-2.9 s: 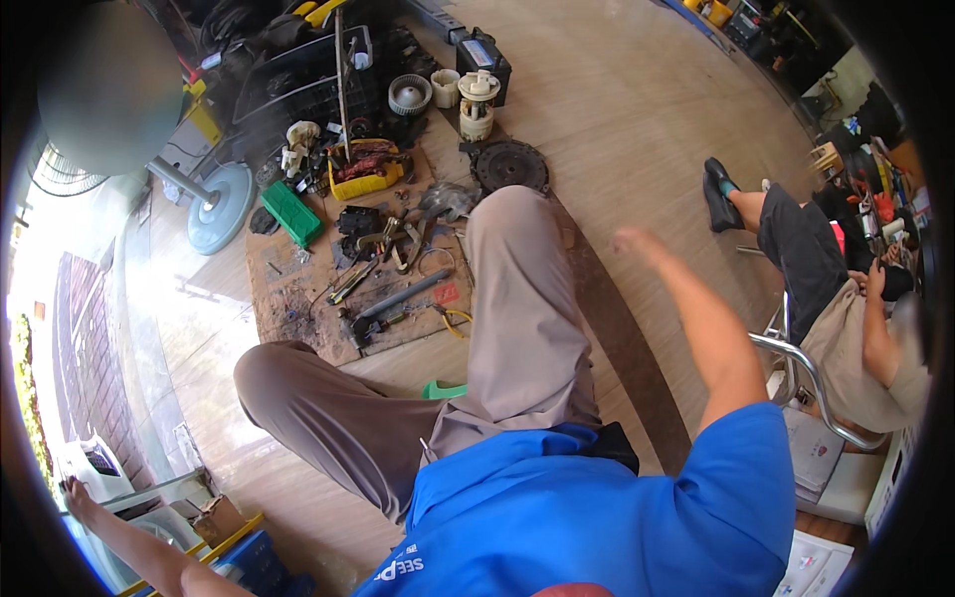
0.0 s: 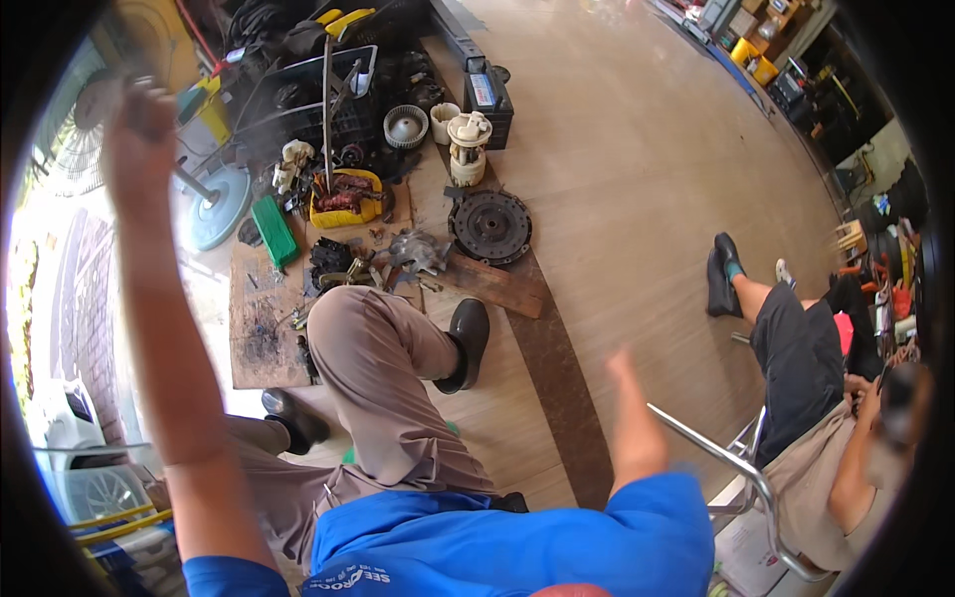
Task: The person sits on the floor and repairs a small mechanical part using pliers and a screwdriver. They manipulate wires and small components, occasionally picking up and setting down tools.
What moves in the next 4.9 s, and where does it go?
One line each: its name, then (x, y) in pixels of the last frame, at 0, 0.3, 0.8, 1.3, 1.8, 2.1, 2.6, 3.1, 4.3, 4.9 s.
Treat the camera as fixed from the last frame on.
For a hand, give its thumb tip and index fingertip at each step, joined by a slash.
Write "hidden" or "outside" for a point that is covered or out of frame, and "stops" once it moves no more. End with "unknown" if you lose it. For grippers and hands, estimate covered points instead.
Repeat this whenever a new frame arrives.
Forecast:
small dark metal part: (145, 99) (318, 7) (160, 179) (227, 199) (250, 195) (262, 187) (240, 191) (223, 197) (189, 205) (260, 238)
left hand: (118, 91)/(127, 87) (308, 17)/(327, 15) (146, 170)/(158, 164) (230, 195)/(238, 201) (253, 194)/(262, 203) (262, 191)/(271, 197) (234, 191)/(243, 193) (208, 191)/(218, 188) (183, 208)/(193, 211) (257, 243)/(261, 257)
right hand: (615, 339)/(616, 338) (484, 473)/(482, 468) (462, 212)/(462, 201) (259, 195)/(259, 186) (248, 183)/(247, 172) (262, 181)/(262, 180) (252, 182)/(246, 194) (243, 224)/(241, 215) (252, 244)/(255, 240) (263, 233)/(276, 227)

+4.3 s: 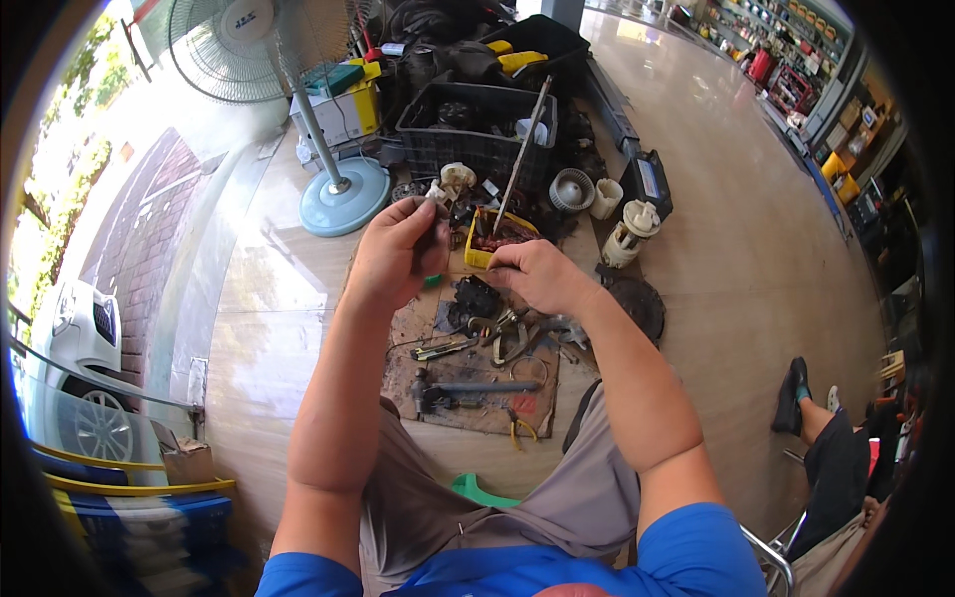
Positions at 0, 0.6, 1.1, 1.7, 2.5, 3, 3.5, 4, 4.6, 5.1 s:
small dark metal part: (436, 201) (491, 272) (486, 246) (473, 238) (472, 235) (467, 232) (448, 209) (459, 197) (459, 199) (441, 209)
left hand: (427, 200)/(439, 211) (488, 277)/(484, 292) (478, 251)/(472, 259) (469, 226)/(480, 229) (465, 228)/(479, 223) (463, 220)/(481, 223) (433, 205)/(450, 207) (448, 202)/(458, 189) (451, 204)/(463, 197) (425, 197)/(438, 196)
right hand: (489, 278)/(488, 273) (499, 269)/(510, 267) (498, 246)/(503, 252) (479, 255)/(472, 248) (483, 254)/(476, 244) (481, 253)/(474, 241) (478, 251)/(476, 240) (481, 246)/(478, 236) (483, 249)/(482, 242) (471, 252)/(468, 243)

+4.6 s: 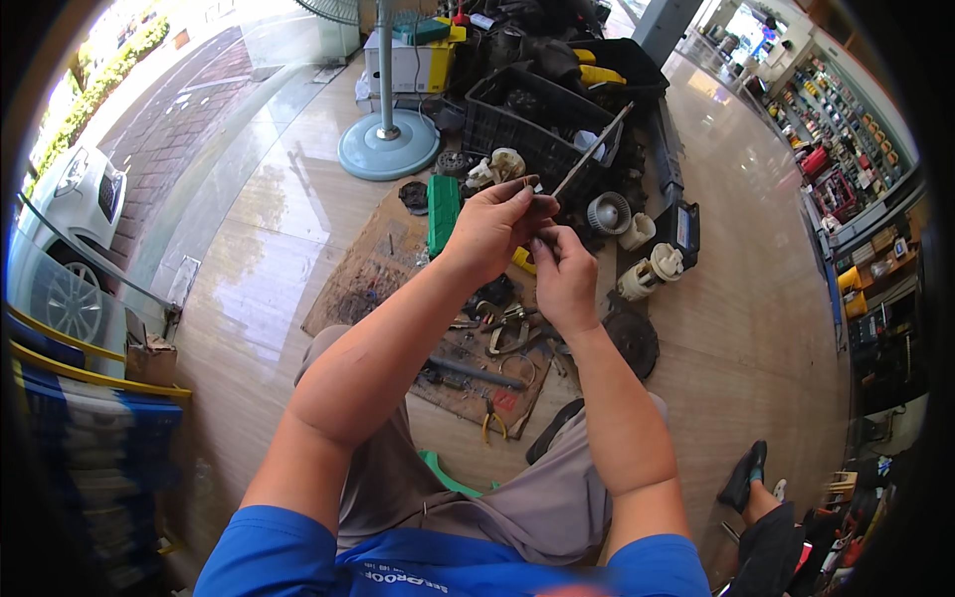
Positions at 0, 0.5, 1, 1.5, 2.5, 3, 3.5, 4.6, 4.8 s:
small dark metal part: (533, 185) (512, 189) (525, 207) (542, 264) (534, 213) (537, 203) (542, 207) (542, 218) (546, 221)
left hand: (524, 187)/(535, 185) (501, 171)/(513, 175) (513, 196)/(525, 208) (541, 266)/(542, 279) (523, 200)/(538, 209) (532, 195)/(552, 203) (541, 192)/(552, 203) (530, 201)/(548, 206) (531, 206)/(547, 215)
right hand: (537, 240)/(538, 233) (526, 239)/(525, 230) (519, 276)/(516, 272) (560, 274)/(565, 271) (533, 250)/(532, 248) (540, 245)/(535, 248) (547, 245)/(540, 236) (539, 259)/(538, 240) (538, 261)/(538, 244)

